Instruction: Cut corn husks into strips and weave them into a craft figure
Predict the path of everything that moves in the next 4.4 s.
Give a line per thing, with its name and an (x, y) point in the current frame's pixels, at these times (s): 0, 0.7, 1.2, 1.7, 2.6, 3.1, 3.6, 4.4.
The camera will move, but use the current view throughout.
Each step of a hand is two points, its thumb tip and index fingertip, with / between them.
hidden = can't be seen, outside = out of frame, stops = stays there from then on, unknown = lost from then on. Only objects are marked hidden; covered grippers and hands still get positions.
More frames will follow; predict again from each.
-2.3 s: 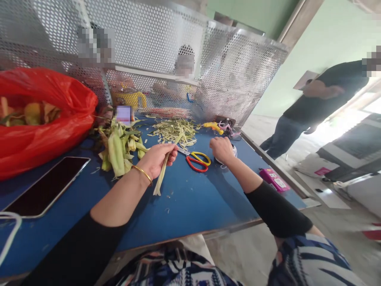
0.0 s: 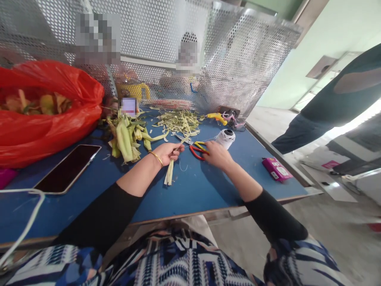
bundle of corn husk strips: (171, 164) (172, 166) (172, 166) (168, 162) (159, 160) (158, 154) (162, 159) (166, 158)
scissors with red and yellow handles: (196, 148) (219, 163) (215, 164) (212, 167) (211, 173) stops
length of thin white thread: (183, 165) (195, 144) (194, 144) (181, 160) (191, 143) (181, 140) (182, 137) (195, 141)
left hand: (180, 146)/(182, 146) (181, 146)/(182, 146) (181, 145)/(182, 146) (179, 140)/(179, 141) (177, 134)/(179, 139) (177, 128)/(174, 134) (181, 135)/(181, 139) (179, 138)/(182, 140)
right hand: (206, 151)/(205, 147) (211, 166)/(211, 165) (211, 160)/(210, 166) (206, 169)/(207, 164) (192, 143)/(191, 145) (183, 139)/(183, 140) (182, 142)/(177, 136) (207, 168)/(206, 164)

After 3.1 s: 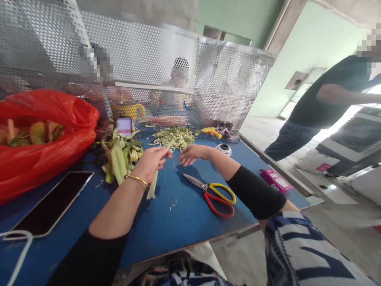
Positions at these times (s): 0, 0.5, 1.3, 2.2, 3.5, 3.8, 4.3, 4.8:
bundle of corn husk strips: (155, 177) (159, 182) (163, 181) (169, 182) (174, 184) (174, 183) (171, 151) (176, 184)
scissors with red and yellow handles: (212, 193) (212, 193) (211, 191) (218, 180) stops
length of thin white thread: (177, 159) (178, 157) (193, 160) (191, 159) (189, 165) (191, 164) (188, 155) (189, 165)
left hand: (174, 148)/(171, 155) (177, 155)/(178, 160) (176, 157)/(179, 161) (183, 159)/(185, 164) (191, 163)/(190, 169) (189, 161)/(190, 167) (175, 151)/(177, 156) (185, 164)/(188, 167)
right hand: (180, 157)/(180, 157) (179, 162)/(174, 156) (207, 186)/(205, 181) (197, 163)/(194, 163) (188, 163)/(191, 167) (192, 155)/(193, 160) (195, 154)/(201, 158) (189, 163)/(193, 167)

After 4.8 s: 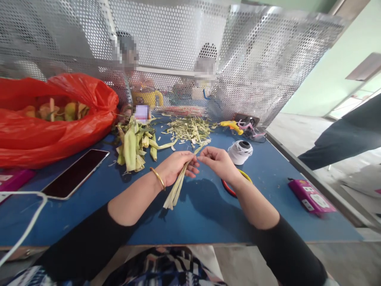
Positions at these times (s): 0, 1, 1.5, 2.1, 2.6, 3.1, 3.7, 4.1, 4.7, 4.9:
bundle of corn husk strips: (181, 177) (182, 175) (181, 176) (177, 180) (174, 180) (196, 148) (196, 147) (196, 151) (205, 153) (195, 147)
left hand: (194, 157)/(196, 161) (196, 157)/(198, 160) (196, 159)/(198, 162) (193, 159)/(195, 163) (202, 162)/(203, 167) (191, 152)/(191, 159) (191, 150)/(191, 158) (190, 153)/(191, 159) (197, 154)/(197, 161) (188, 151)/(189, 157)
right hand: (198, 157)/(202, 162) (204, 147)/(198, 152) (201, 148)/(197, 156) (201, 158)/(207, 165) (203, 156)/(207, 161) (197, 159)/(198, 167) (195, 160)/(197, 168) (193, 164)/(194, 173) (206, 149)/(208, 155) (195, 158)/(195, 167)

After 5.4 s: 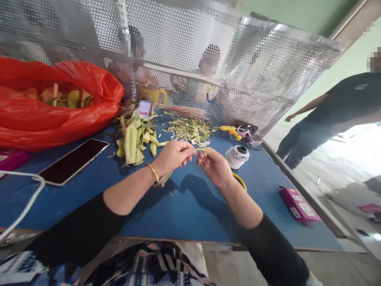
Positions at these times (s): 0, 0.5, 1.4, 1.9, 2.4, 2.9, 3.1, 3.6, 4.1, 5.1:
bundle of corn husk strips: (167, 176) (207, 179) (177, 174) (179, 176) (180, 174) (181, 175) (179, 176) (180, 193) (179, 193) (178, 198)
length of thin white thread: (197, 153) (202, 168) (199, 156) (197, 155) (192, 157) (193, 157) (193, 158) (191, 167) stops
left hand: (193, 151)/(195, 158) (195, 173)/(197, 180) (198, 157)/(198, 161) (196, 156)/(196, 157) (191, 154)/(195, 155) (191, 156)/(194, 156) (191, 159)/(193, 159) (188, 171)/(189, 169) (186, 167)/(188, 170) (189, 166)/(187, 170)
right hand: (204, 150)/(205, 156) (202, 153)/(205, 160) (203, 151)/(205, 156) (202, 151)/(201, 162) (191, 160)/(189, 160) (193, 159)/(193, 165) (194, 159)/(195, 163) (191, 165)/(192, 167) (189, 166)/(189, 167) (189, 166)/(186, 167)

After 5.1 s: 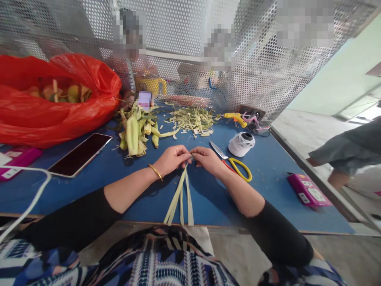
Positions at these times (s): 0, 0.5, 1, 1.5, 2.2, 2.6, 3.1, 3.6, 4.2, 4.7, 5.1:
left hand: (192, 156)/(189, 159) (190, 157)/(188, 159) (190, 163)/(187, 167) (190, 165)/(190, 168) (188, 169)/(191, 171) (193, 168)/(191, 172) (192, 159)/(192, 165) (191, 159)/(193, 163) (191, 155)/(189, 153) stops
right hand: (192, 156)/(189, 156) (191, 161)/(191, 165) (184, 158)/(188, 161) (184, 153)/(193, 158) (187, 154)/(192, 158) (186, 156)/(190, 159) (193, 146)/(195, 151) (188, 152)/(192, 157) (188, 153)/(192, 159) (189, 158)/(186, 144) (186, 158)/(185, 150)

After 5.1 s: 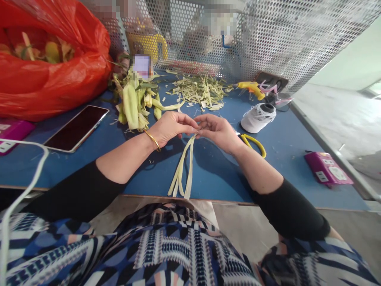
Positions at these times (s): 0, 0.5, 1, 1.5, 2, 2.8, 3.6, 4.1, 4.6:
bundle of corn husk strips: (186, 157) (182, 156) (182, 156) (184, 155) (185, 154) (181, 152) (179, 155) (184, 154) (183, 156)
length of thin white thread: (198, 130) (195, 124) (198, 128) (199, 128) (198, 128) (193, 129) (189, 133) (194, 128) (194, 131)
left hand: (198, 132)/(196, 128) (192, 128)/(195, 126) (195, 127)/(195, 129) (197, 127)/(197, 129) (197, 127)/(196, 128) (181, 135)/(183, 140) (184, 132)/(183, 136) (194, 123)/(191, 127) (193, 128)/(191, 130)
right hand: (194, 133)/(193, 123) (195, 130)/(197, 125) (196, 131)/(195, 131) (196, 132)/(196, 132) (198, 129)/(201, 131) (202, 128)/(204, 130) (195, 133)/(196, 137) (197, 129)/(202, 132) (198, 132)/(201, 136)

